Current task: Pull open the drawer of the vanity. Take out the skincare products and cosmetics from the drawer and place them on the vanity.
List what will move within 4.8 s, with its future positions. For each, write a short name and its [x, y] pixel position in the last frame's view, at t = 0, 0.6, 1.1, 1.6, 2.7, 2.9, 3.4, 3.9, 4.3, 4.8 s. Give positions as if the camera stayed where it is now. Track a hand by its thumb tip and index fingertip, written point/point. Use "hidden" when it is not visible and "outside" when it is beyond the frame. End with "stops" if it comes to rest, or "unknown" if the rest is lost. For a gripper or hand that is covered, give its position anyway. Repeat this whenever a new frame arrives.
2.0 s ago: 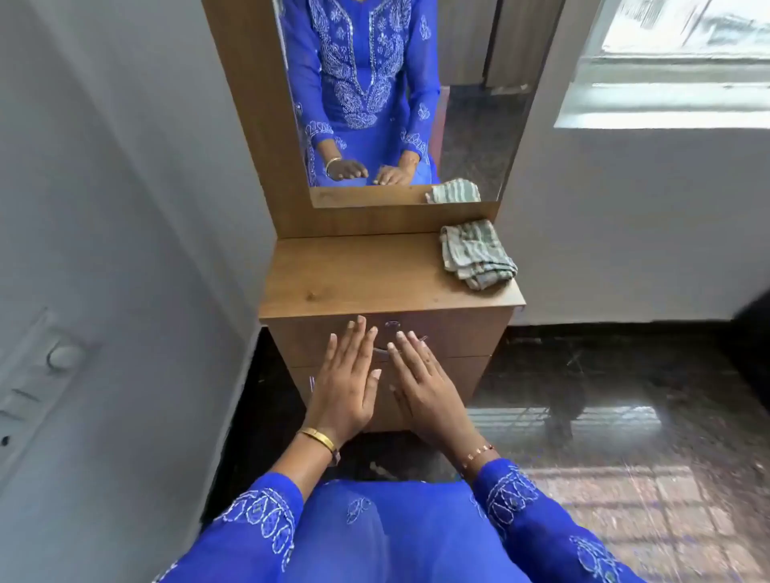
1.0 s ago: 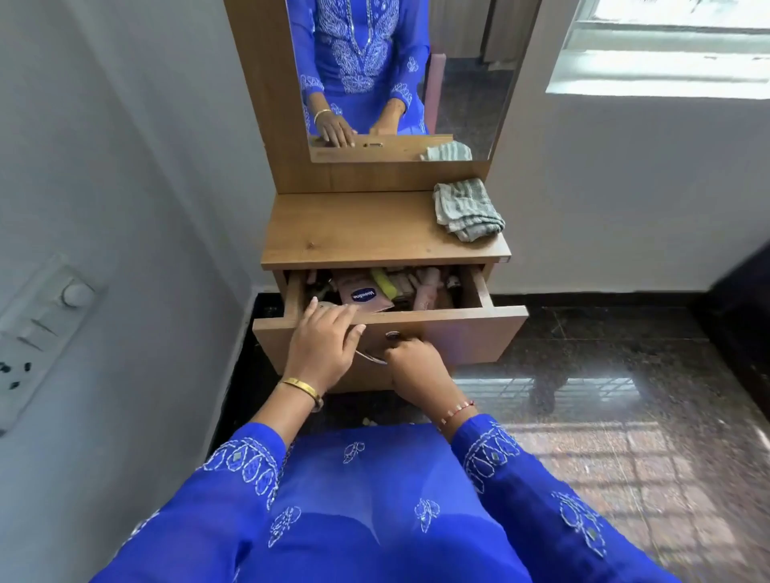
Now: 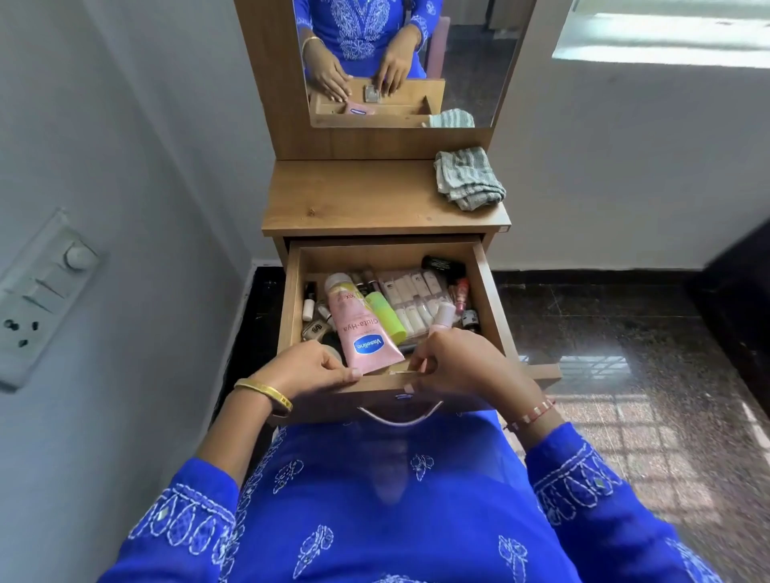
pink Vaseline lotion tube: [359, 327] [359, 327] [358, 327] [354, 324] [326, 286] [313, 236] [302, 205] [296, 178] [295, 171] [295, 170]
lime green cylindrical bottle: [386, 317] [386, 317] [381, 310] [379, 317] [380, 254] [368, 204] [343, 174] [336, 162] [328, 143] [330, 142]
left hand: [362, 371]/[331, 392] [362, 355]/[352, 374] [346, 301]/[326, 301] [360, 328]/[331, 313] [309, 287]/[296, 265] [295, 239]/[281, 220] [290, 210]/[285, 205] [313, 206]/[304, 179] [309, 200]/[302, 171] [306, 197]/[299, 164]
right hand: [406, 385]/[409, 369] [397, 357]/[409, 359] [381, 323]/[398, 320] [393, 330]/[397, 320] [375, 256]/[383, 247] [361, 205]/[371, 197] [334, 177]/[350, 171] [335, 182]/[344, 167] [328, 160]/[338, 153] [334, 171]/[356, 150]

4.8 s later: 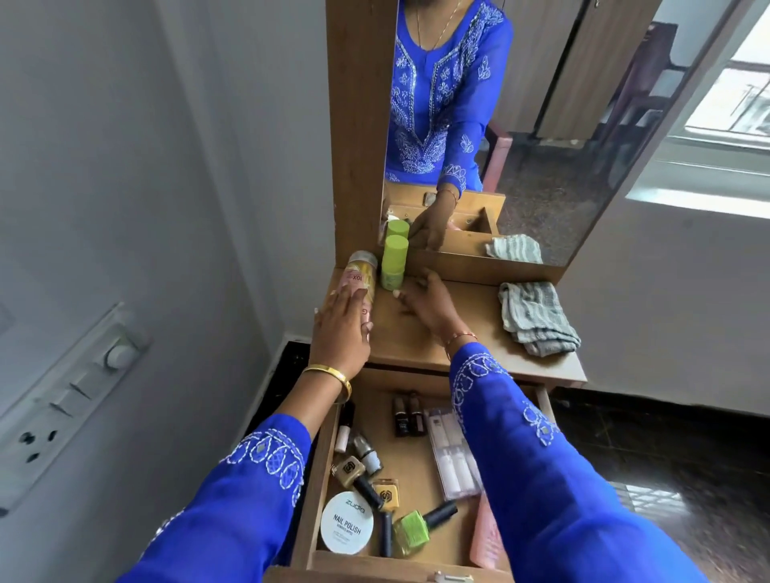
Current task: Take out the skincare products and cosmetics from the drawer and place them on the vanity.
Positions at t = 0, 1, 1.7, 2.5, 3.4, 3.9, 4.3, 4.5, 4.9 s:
pink Vaseline lotion tube: [356, 291] [350, 307] stops
clear box of artificial nails: [454, 454] [454, 454] [461, 459] [447, 456] [459, 363] [464, 348] [463, 323] [462, 310] [464, 308]
left hand: [362, 319]/[361, 283] [419, 442]/[433, 430] [432, 474]/[440, 466] [430, 457]/[432, 461] [423, 355]/[423, 354] [414, 345]/[418, 330] [426, 344]/[428, 317] [428, 339]/[430, 306] [428, 334]/[429, 301]
right hand: [394, 292]/[418, 269] [489, 459]/[484, 446] [471, 463]/[490, 443] [460, 451]/[475, 440] [476, 355]/[492, 360] [470, 369]/[485, 353] [473, 351]/[471, 325] [475, 336]/[470, 312] [472, 336]/[472, 305]

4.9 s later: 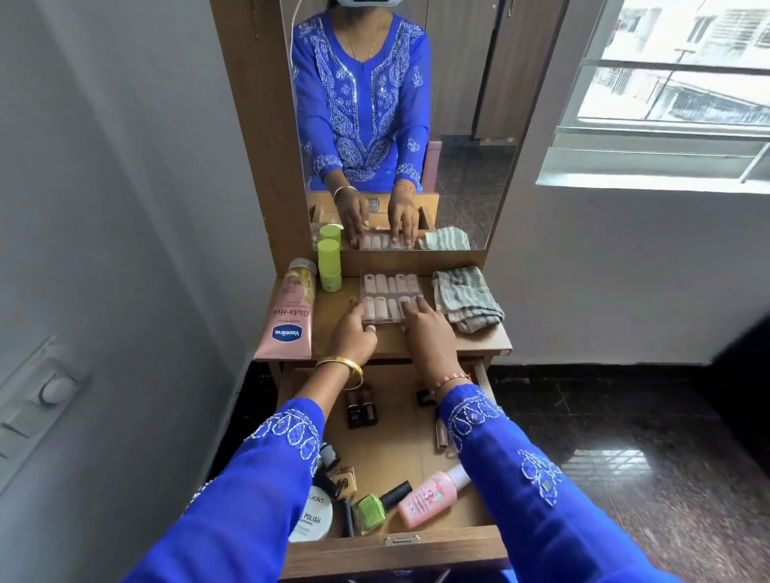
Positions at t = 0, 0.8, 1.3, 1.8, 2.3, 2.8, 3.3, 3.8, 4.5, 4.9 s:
small pink bottle with pale cap: [432, 496] [432, 496] [419, 489] [376, 428] [354, 423] [358, 419] [328, 313] [301, 301] [376, 266] [389, 281]
green nail polish bottle: [378, 507] [378, 507] [378, 507] [378, 507] [371, 505] [378, 485] [366, 324] [327, 307] stops
left hand: [367, 327]/[366, 296] [365, 434]/[380, 418] [363, 440]/[372, 433] [357, 428]/[362, 428] [338, 428]/[339, 425] [343, 424]/[342, 420] [311, 319]/[315, 320] [294, 312]/[293, 305] [337, 280]/[335, 269] [370, 303]/[369, 286]
right hand: [408, 323]/[406, 295] [428, 477]/[414, 452] [432, 495]/[425, 463] [398, 429]/[399, 396] [359, 484]/[382, 479] [370, 462]/[386, 457] [370, 310]/[380, 296] [331, 292]/[328, 284] [407, 241]/[404, 244] [412, 275]/[419, 272]

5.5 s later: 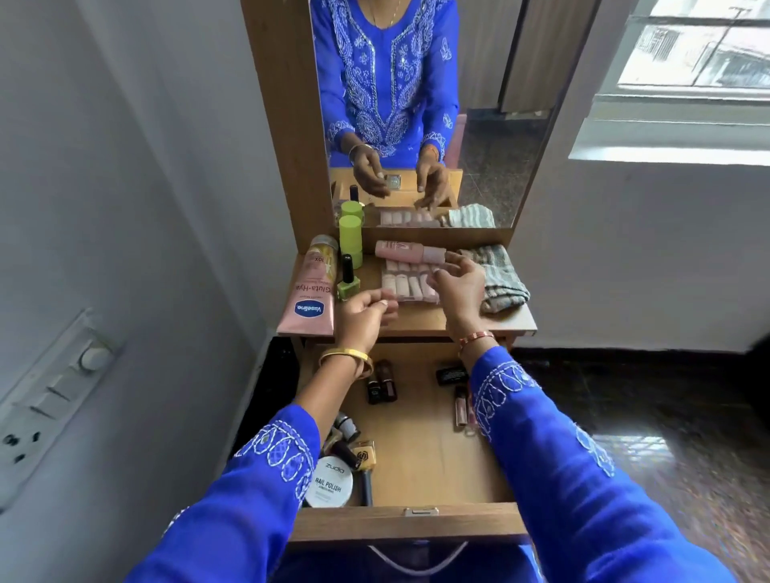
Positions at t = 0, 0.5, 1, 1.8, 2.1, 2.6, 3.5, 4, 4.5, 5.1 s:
dark brown nail polish bottle: [387, 382] [387, 382] [397, 386] [329, 376] [334, 378] [342, 386] [366, 290] [367, 272] stops
dark brown nail polish bottle: [373, 386] [373, 386] hidden hidden [359, 398] [381, 387] [375, 261] [374, 256] stops
left hand: [381, 303]/[393, 294] [342, 390]/[355, 385] [363, 405]/[369, 385] [338, 385]/[329, 379] [343, 388]/[328, 373] [358, 397]/[348, 383] [369, 295]/[365, 284] [361, 280]/[360, 271] [362, 277]/[359, 256] [326, 382]/[334, 367]
right hand: [437, 276]/[441, 260] [393, 389]/[404, 383] [395, 382]/[407, 387] [354, 425]/[342, 395] [352, 433]/[351, 401] [379, 393]/[383, 391] [379, 260]/[373, 248] [382, 254]/[368, 245] [390, 256]/[380, 244] [362, 410]/[366, 408]

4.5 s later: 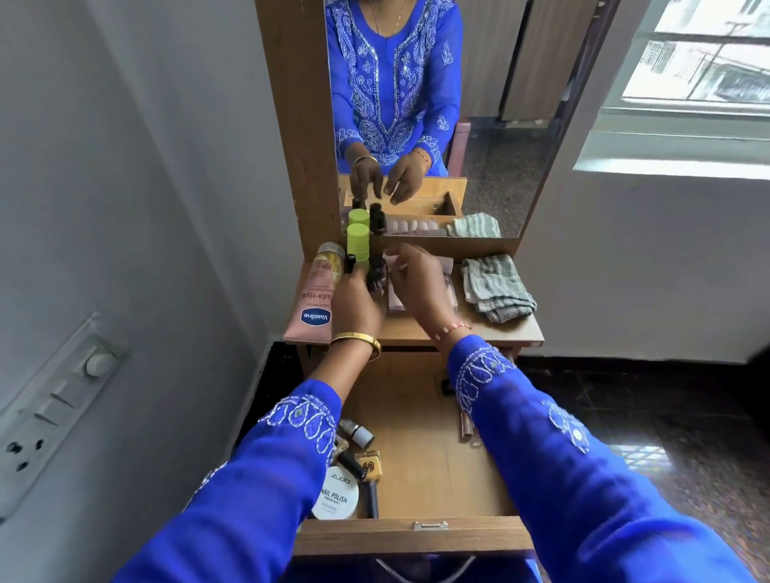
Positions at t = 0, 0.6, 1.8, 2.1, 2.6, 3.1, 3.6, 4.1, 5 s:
nail polish bottle with grey-white cap: [356, 433] [356, 433] [332, 397] [334, 400] [353, 364] [354, 290] [357, 288] [356, 289] [357, 294]
beige nail polish bottle with black cap: [345, 458] [345, 458] [345, 458] [345, 459] [369, 407] [381, 304] [375, 301] [375, 301] [376, 293]
left hand: [370, 286]/[368, 264] [334, 392]/[342, 376] [333, 401]/[322, 381] [338, 401]/[324, 383] [357, 366]/[343, 349] [354, 290]/[344, 273] [348, 287]/[348, 272] [348, 288]/[340, 273] [349, 418]/[362, 412]
right hand: [399, 265]/[389, 253] [368, 419]/[372, 418] [354, 460]/[363, 448] [348, 467]/[354, 453] [369, 389]/[384, 393] [381, 286]/[387, 285] [372, 282]/[381, 281] [376, 282]/[381, 279] [380, 500]/[398, 484]

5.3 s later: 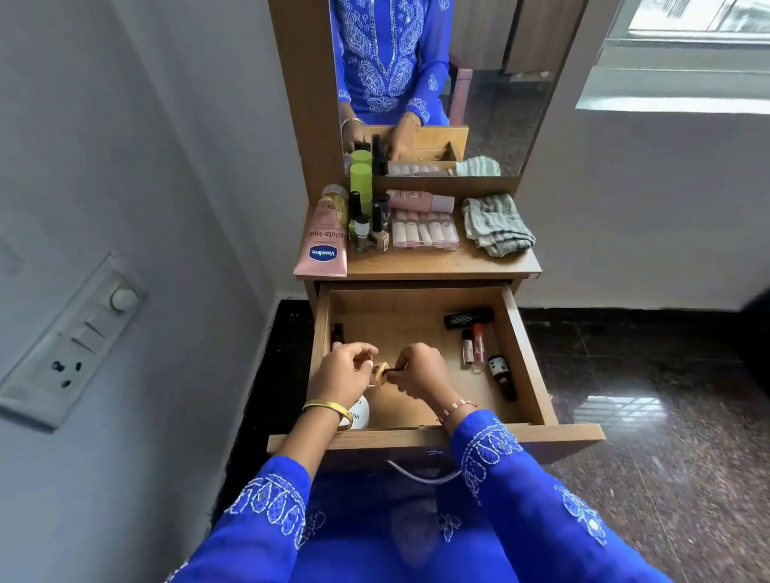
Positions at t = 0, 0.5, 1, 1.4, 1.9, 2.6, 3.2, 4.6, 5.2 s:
yellow nail polish bottle with black cap: [381, 374] [371, 357] [342, 341] [344, 343] [378, 269] [417, 213] [426, 212] [424, 218] [424, 218]
round white nail polish remover tub: [355, 412] [355, 412] [347, 411] [349, 407] [404, 276] [439, 218] [444, 210] stops
small nude pink lip gloss tube: [467, 349] [467, 349] [467, 349] [467, 349] [467, 349] [467, 349] [467, 349] [464, 345] [425, 340]
left hand: [368, 362]/[379, 353] [372, 358]/[369, 341] [346, 336]/[340, 332] [348, 336]/[341, 332] [379, 264]/[374, 259] [419, 218]/[416, 211] [418, 215]/[414, 206] [409, 347]/[421, 342] [419, 350]/[421, 329]
right hand: [387, 377]/[397, 380] [373, 344]/[377, 358] [351, 408]/[356, 391] [358, 408]/[355, 381] [409, 275]/[419, 266] [443, 221]/[457, 217] [446, 221]/[452, 212] [476, 350]/[474, 346] [435, 335]/[437, 341]

